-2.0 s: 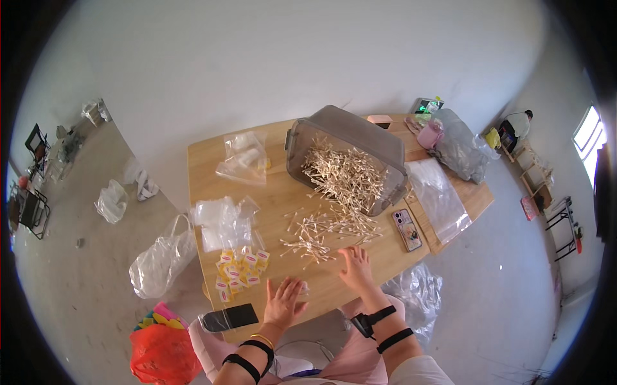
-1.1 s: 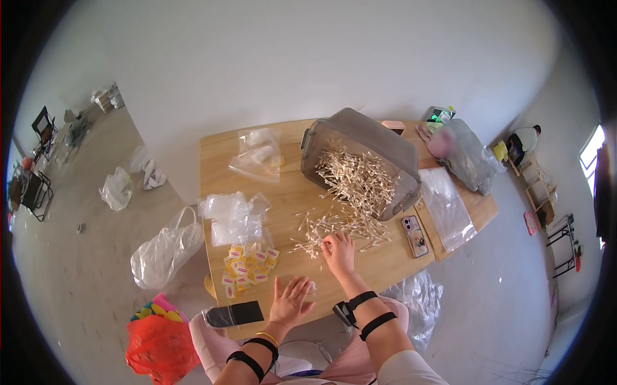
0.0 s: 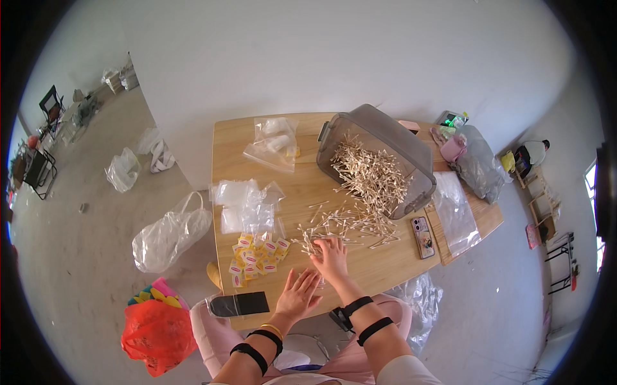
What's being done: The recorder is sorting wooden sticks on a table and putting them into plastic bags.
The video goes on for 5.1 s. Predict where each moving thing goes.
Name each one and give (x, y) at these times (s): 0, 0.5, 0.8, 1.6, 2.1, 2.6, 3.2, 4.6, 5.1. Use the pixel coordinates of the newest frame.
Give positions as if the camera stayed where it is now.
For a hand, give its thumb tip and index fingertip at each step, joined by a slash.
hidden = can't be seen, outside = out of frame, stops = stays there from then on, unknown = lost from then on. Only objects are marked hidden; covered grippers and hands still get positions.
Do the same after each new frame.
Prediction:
bunch of wooden cotton swabs: (312, 248) (314, 256) (314, 257) (312, 260) (309, 263) (313, 260) (315, 261) stops
left hand: (320, 297)/(319, 275) (317, 297)/(315, 274) (302, 255)/(306, 232) (301, 252)/(305, 249) (304, 269)/(308, 249) (307, 262)/(307, 251) (308, 263)/(311, 256) (313, 269)/(308, 242) (313, 268)/(314, 243)
right hand: (310, 257)/(317, 241) (324, 269)/(330, 248) (323, 264)/(327, 250) (327, 261)/(328, 257) (316, 261)/(319, 255) (318, 261)/(323, 243) (342, 246)/(338, 236) (330, 260)/(327, 248) (332, 257)/(327, 245)

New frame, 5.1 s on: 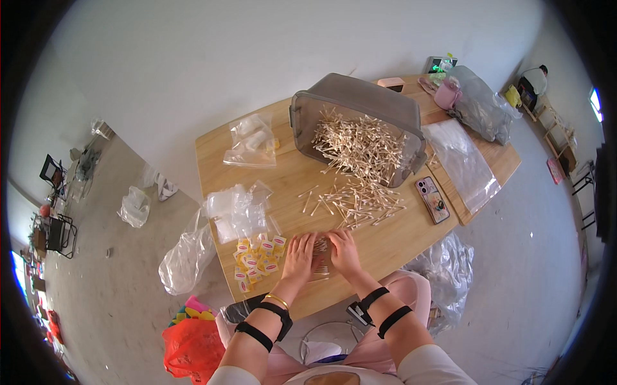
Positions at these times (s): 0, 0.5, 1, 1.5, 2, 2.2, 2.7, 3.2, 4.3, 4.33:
left hand: (320, 257)/(314, 232) (308, 256)/(302, 231) (326, 263)/(312, 237) (327, 257)/(307, 231) (326, 249)/(307, 224) (326, 256)/(308, 228) unknown

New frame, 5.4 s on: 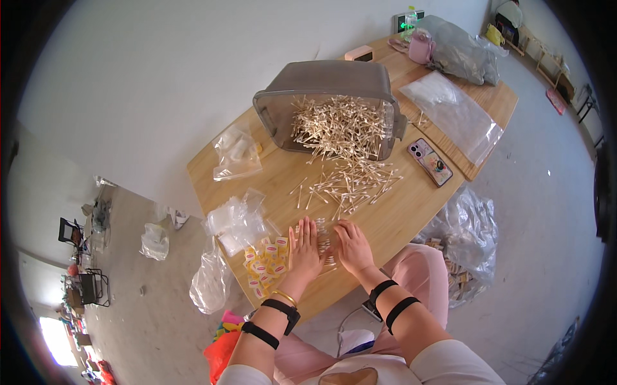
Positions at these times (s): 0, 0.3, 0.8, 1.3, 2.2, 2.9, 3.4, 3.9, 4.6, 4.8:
right hand: (339, 244)/(336, 227) (339, 240)/(337, 228) (338, 242)/(337, 227) (340, 238)/(337, 228) (340, 237)/(337, 227) (343, 237)/(340, 228) (331, 210)/(324, 195) (313, 218)/(312, 202) (341, 229)/(334, 211) (338, 230)/(332, 212)

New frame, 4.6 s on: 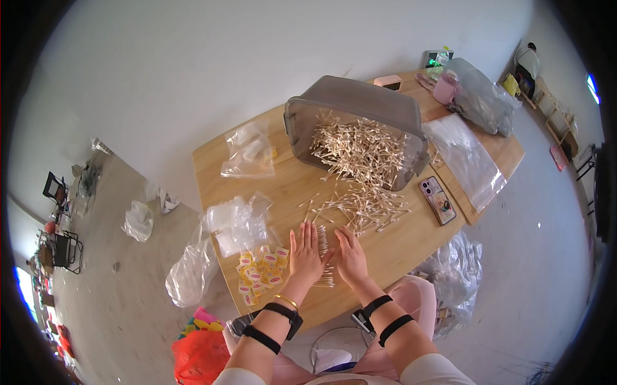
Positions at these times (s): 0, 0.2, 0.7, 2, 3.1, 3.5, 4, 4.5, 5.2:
left hand: (333, 249)/(311, 223) (330, 244)/(308, 220) (332, 257)/(313, 231) (326, 283)/(316, 252) (330, 240)/(307, 218) (319, 220)/(308, 194) (311, 221)/(309, 217) (330, 238)/(309, 214) (313, 234)/(293, 211)
right hand: (341, 250)/(338, 231) (338, 250)/(336, 232) (335, 251)/(335, 231) (340, 244)/(336, 231) (348, 260)/(346, 243) (346, 262)/(343, 246) (342, 262)/(341, 247) (341, 261)/(341, 246) (341, 250)/(340, 236)

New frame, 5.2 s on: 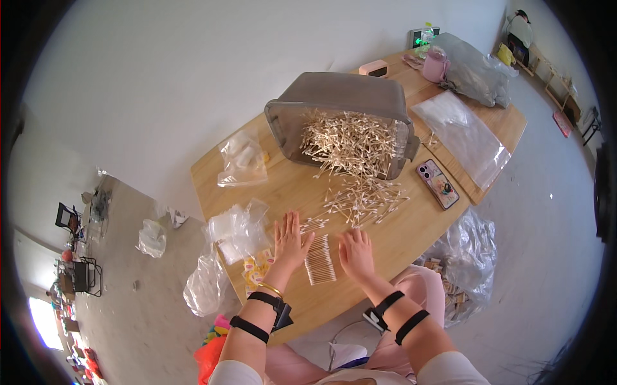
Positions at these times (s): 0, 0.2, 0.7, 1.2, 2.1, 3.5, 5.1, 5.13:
left hand: (313, 233)/(292, 212) (312, 238)/(294, 217) (322, 241)/(302, 219) (327, 246)/(310, 223) (325, 227)/(310, 204) (312, 223)/(306, 205) (299, 223)/(295, 213) (298, 221)/(293, 209)
right hand: (342, 246)/(340, 232) (330, 220)/(325, 213) (335, 216)/(334, 211) (341, 202)/(339, 197) (338, 221)/(331, 203) (328, 211)/(327, 208) (319, 204)/(318, 201) (319, 204)/(318, 200)

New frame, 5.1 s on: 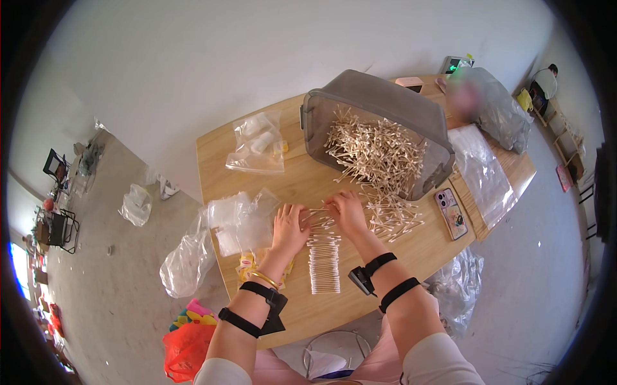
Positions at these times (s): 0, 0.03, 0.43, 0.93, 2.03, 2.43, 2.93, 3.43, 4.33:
left hand: (306, 224)/(304, 213) (304, 222)/(302, 209) (302, 222)/(299, 211) (299, 212)/(299, 211) (310, 224)/(309, 221) (303, 228)/(304, 224) (293, 232)/(292, 231) (304, 229)/(304, 220) (334, 237)/(320, 207)
right hand: (329, 208)/(329, 205) (330, 208)/(329, 205) (328, 209)/(330, 204) (328, 210)/(326, 206) (343, 223)/(344, 221) (333, 225)/(334, 223) (337, 225)/(339, 226) (325, 224)/(324, 223) (341, 203)/(337, 194)

